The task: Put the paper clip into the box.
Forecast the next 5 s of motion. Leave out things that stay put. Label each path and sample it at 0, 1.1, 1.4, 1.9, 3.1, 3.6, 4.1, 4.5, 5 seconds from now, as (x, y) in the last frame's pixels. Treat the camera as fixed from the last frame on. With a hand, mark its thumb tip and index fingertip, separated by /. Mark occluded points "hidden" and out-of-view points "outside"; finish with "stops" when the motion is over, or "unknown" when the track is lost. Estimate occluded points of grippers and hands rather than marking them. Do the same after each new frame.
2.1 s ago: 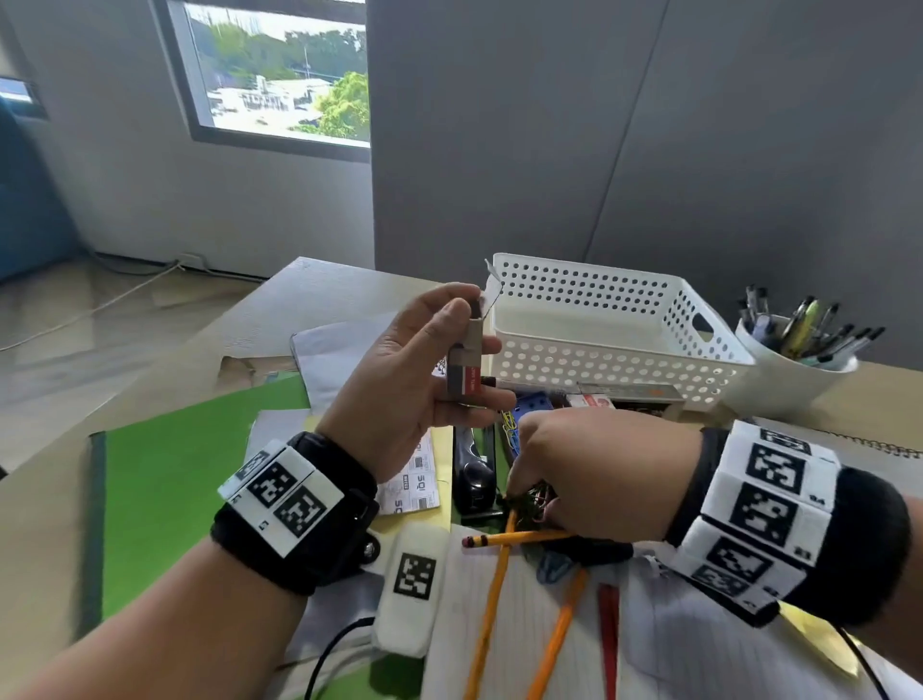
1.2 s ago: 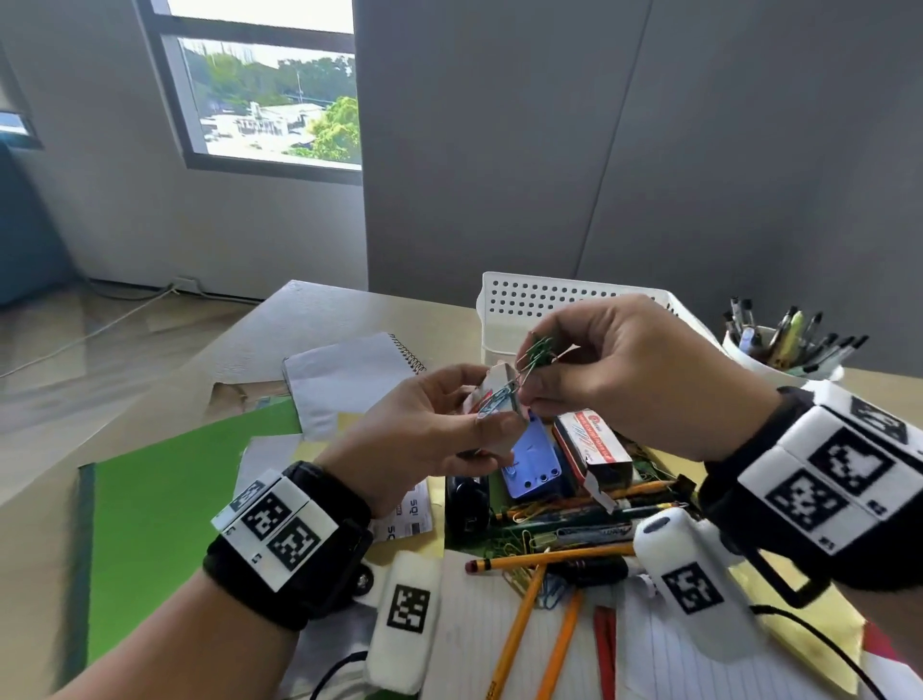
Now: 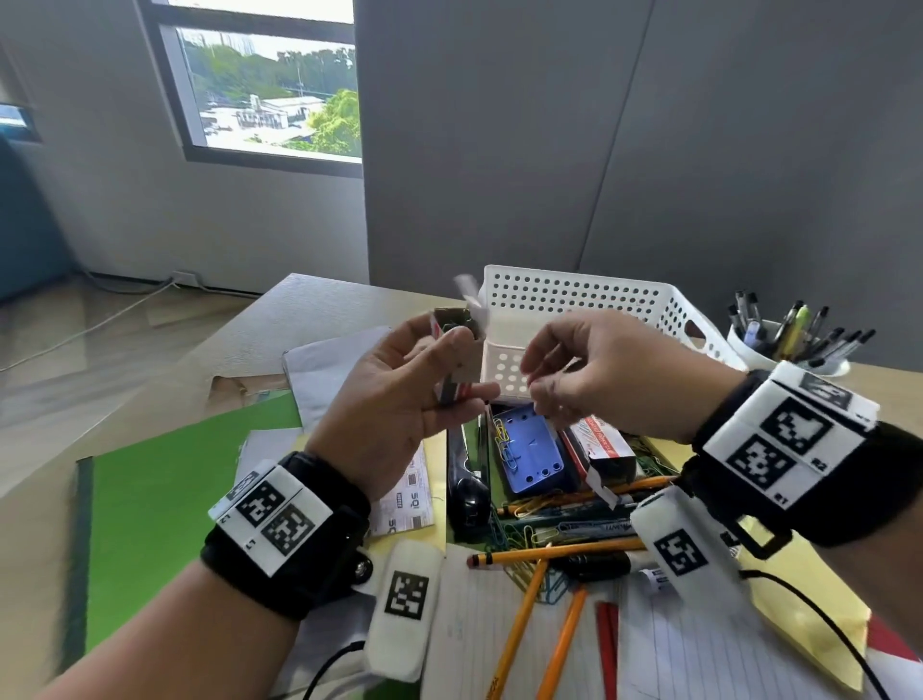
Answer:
small red and white paper clip box: (454, 354) (447, 356) (445, 356) (486, 399) (447, 365) (462, 377) (465, 381) (486, 407) (482, 405)
few yellow paper clips: (503, 437) (485, 434) (485, 437) (533, 296) hidden hidden hidden hidden hidden
bunch of mixed-colour paper clips: hidden hidden hidden (504, 531) (504, 531) (510, 535) (512, 517) (547, 348) (514, 393)
left hand: (468, 342)/(475, 329) (459, 337)/(461, 327) (456, 336)/(461, 328) (504, 393)/(507, 380) (462, 346)/(466, 338) (478, 361)/(480, 351) (482, 365)/(483, 355) (511, 405)/(510, 388) (511, 411)/(511, 389)
right hand: (537, 392)/(531, 384) (513, 440)/(500, 447) (510, 443)/(491, 452) (543, 307)/(549, 297) (510, 420)/(506, 430) (513, 534)/(458, 541) (522, 504)/(505, 514) (542, 357)/(530, 350) (507, 393)/(487, 384)

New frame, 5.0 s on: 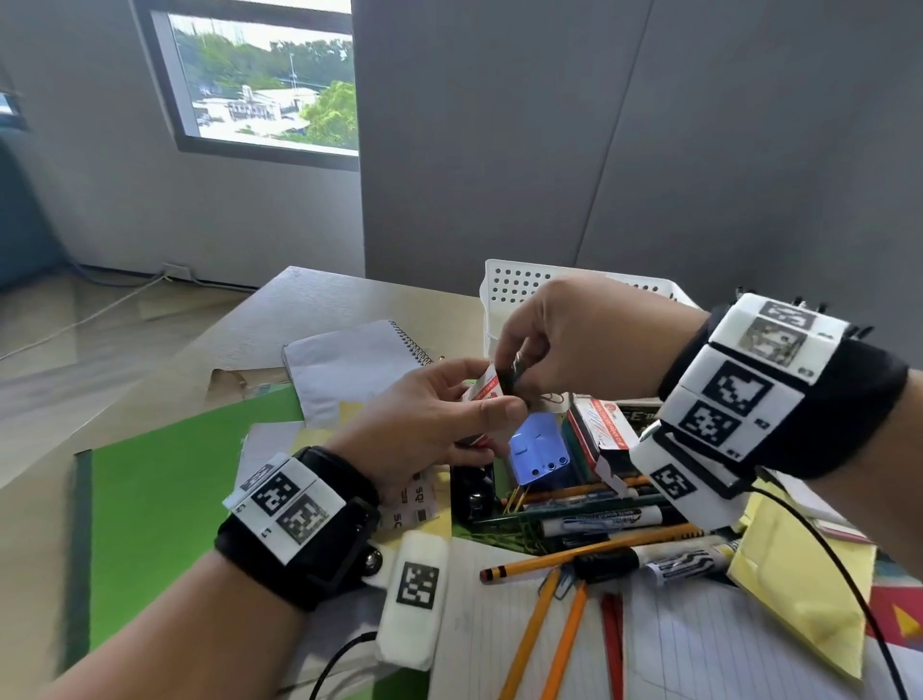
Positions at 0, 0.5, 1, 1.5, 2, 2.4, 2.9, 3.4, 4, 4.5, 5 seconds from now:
small red and white paper clip box: (489, 398) (488, 392) (462, 369) (467, 371) (457, 366) (462, 368) (463, 372) (469, 375) (482, 389) (489, 391) (494, 408)
dark green pencil: (580, 507) (580, 507) (580, 507) (541, 510) (588, 302) hidden hidden hidden hidden hidden hidden
bunch of mixed-colour paper clips: (522, 387) (509, 368) hidden hidden hidden hidden hidden hidden hidden hidden hidden
bunch of green and yellow paper clips: hidden hidden (512, 508) (512, 508) (512, 508) (512, 508) (512, 517) (503, 529) (516, 373) (517, 382) (508, 388)
left hand: (519, 404)/(517, 383) (517, 395)/(515, 374) (478, 350)/(476, 345) (482, 350)/(481, 344) (469, 344)/(467, 342) (476, 346)/(473, 344) (477, 346)/(475, 348) (484, 351)/(482, 350) (515, 398)/(505, 374) (514, 397)/(513, 371) (517, 420)/(524, 392)
right hand: (514, 387)/(494, 377) (511, 377)/(493, 355) (531, 413)/(533, 415) (583, 496)/(579, 495) (616, 312)/(611, 306) (565, 341)/(567, 350) (509, 525)/(513, 500) (508, 528)/(474, 533) (525, 367)/(521, 360) (513, 365)/(500, 359) (494, 390)/(505, 371)

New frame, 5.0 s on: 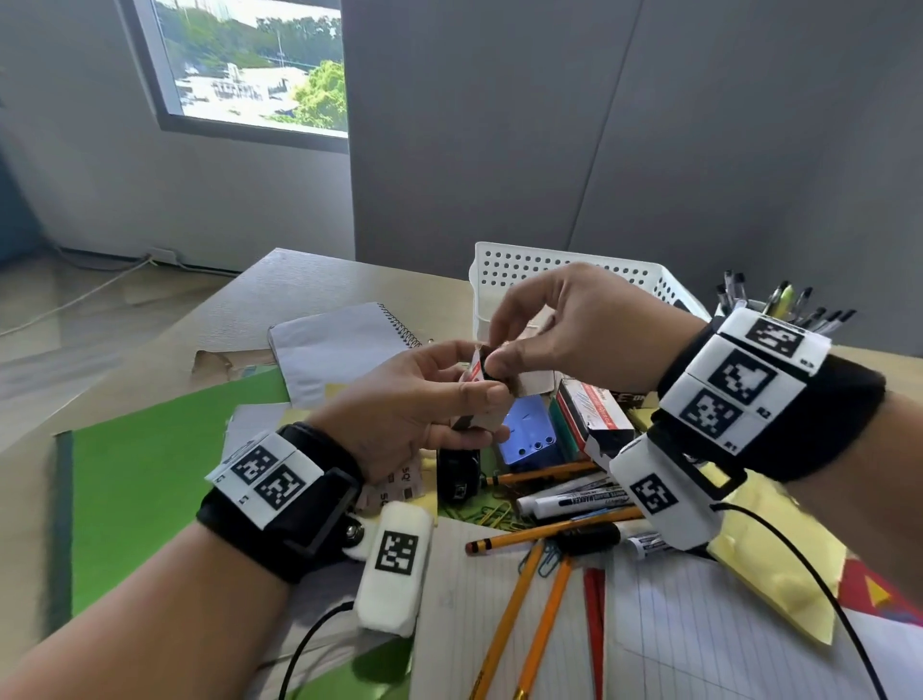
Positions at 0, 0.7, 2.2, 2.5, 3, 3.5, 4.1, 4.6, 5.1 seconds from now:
small red and white paper clip box: (479, 387) (465, 365) (453, 360) stops
pair of orange-yellow pencils: (525, 621) (525, 621) (525, 621) (511, 645) (495, 581) (575, 298) hidden hidden hidden
left hand: (501, 398)/(510, 371) (479, 343)/(487, 344) (466, 332)/(471, 340) stops
right hand: (479, 369)/(490, 349) (510, 489)/(517, 480) (531, 336)/(545, 331) (536, 614)/(490, 605) (541, 552)/(538, 547) (602, 315)/(590, 313) (597, 342)/(584, 335) (585, 355)/(573, 343) (533, 308)/(536, 299)

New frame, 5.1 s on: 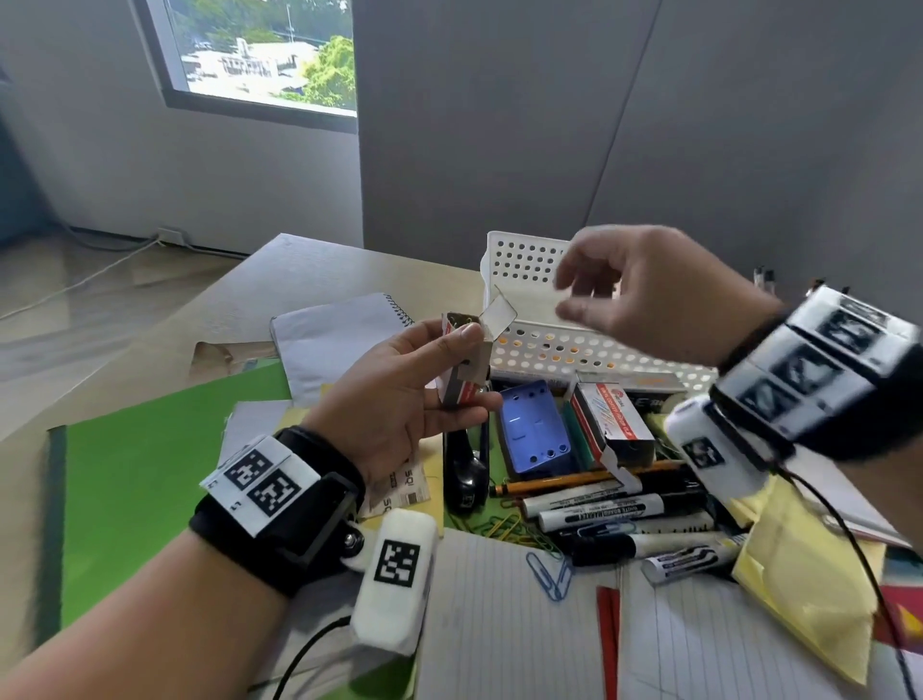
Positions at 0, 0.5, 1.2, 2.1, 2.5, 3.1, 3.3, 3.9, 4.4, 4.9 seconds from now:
small red and white paper clip box: (464, 361) (464, 362) (466, 364) (472, 364) (473, 368) (477, 373) stops
bunch of green and yellow paper clips: (505, 528) (508, 522) (500, 528) (475, 334) hidden hidden hidden hidden hidden hidden
few green and yellow paper clips: hidden hidden hidden (496, 527) (503, 528) (494, 539) (491, 525) (496, 353) (490, 342) (493, 357)
left hand: (475, 333)/(484, 339) (478, 335)/(487, 337) (482, 340)/(488, 342) (487, 353)/(492, 340) (490, 356)/(494, 344) (497, 360)/(501, 347) (497, 365)/(498, 349) (506, 392)/(512, 359) (501, 370)/(506, 349) (498, 388)/(511, 346)
right hand: (552, 308)/(554, 298) (526, 522)/(461, 505) (507, 525)/(506, 532) (526, 336)/(518, 307) (530, 530)/(522, 525) (515, 530)/(476, 533) (503, 518)/(491, 525) (502, 349)/(492, 349) (513, 337)/(506, 330) (496, 366)/(489, 356)

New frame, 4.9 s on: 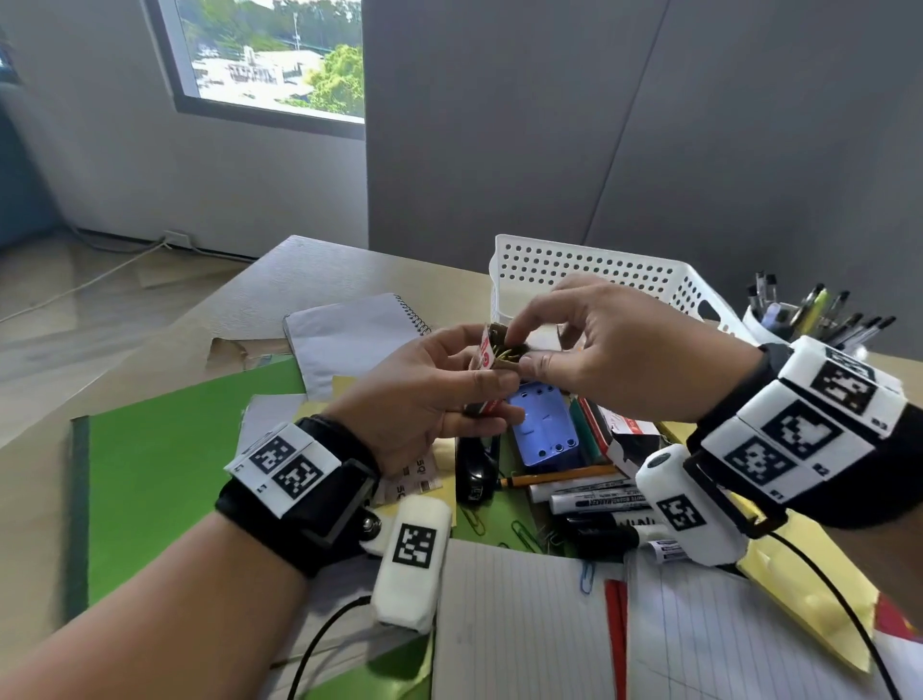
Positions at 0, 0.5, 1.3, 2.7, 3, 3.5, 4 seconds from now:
small red and white paper clip box: (493, 369) (482, 354) (488, 362) (488, 364) (490, 364) stops
few green paper clips: (525, 537) (525, 537) (513, 541) (502, 533) (501, 496) (510, 350) (499, 341)
left hand: (510, 381)/(522, 342) (502, 359)/(503, 331) (510, 370)/(512, 343) (511, 369)/(515, 342) (516, 374)/(514, 344) (516, 406)/(521, 359) (512, 391)/(515, 348)
right hand: (508, 360)/(501, 351) (537, 523)/(464, 515) (537, 540)/(480, 514) (515, 528)/(503, 538) (519, 501)/(504, 510) (518, 336)/(512, 335) (527, 329)/(501, 305)

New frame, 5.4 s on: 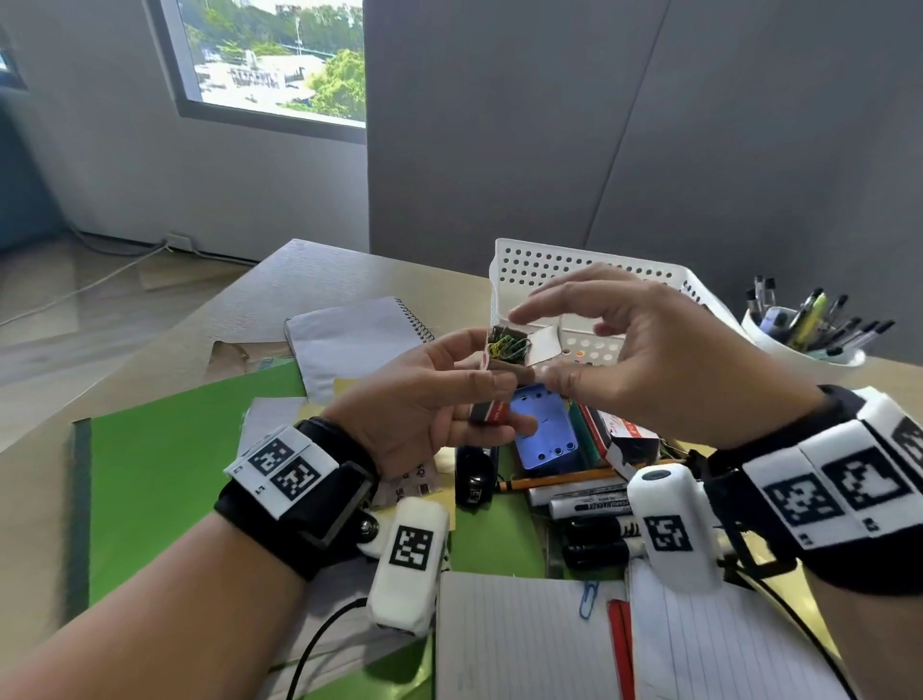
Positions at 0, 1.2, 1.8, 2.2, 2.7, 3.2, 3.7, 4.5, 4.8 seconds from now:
small red and white paper clip box: (502, 372) (486, 364) (487, 364) (488, 367) (488, 369) (489, 370) (495, 384) (499, 397) (508, 401)
few reddish paper clips: hidden hidden hidden (522, 488) (522, 480) (506, 464) (513, 346) (516, 361) (520, 367)
left hand: (509, 386)/(528, 347) (482, 333)/(499, 344) (485, 334)/(506, 345) (487, 339)/(505, 349) (487, 337)/(505, 346) (489, 342)/(503, 348) (500, 355)/(519, 362) (507, 359)/(532, 367) (509, 362)/(540, 364)
right hand: (537, 374)/(510, 329) (557, 547)/(526, 518) (501, 496)/(500, 475) (568, 515)/(580, 520) (520, 462)/(527, 458) (528, 468)/(518, 464) (518, 326)/(500, 332) (529, 351)/(504, 362) (514, 361)/(515, 365)

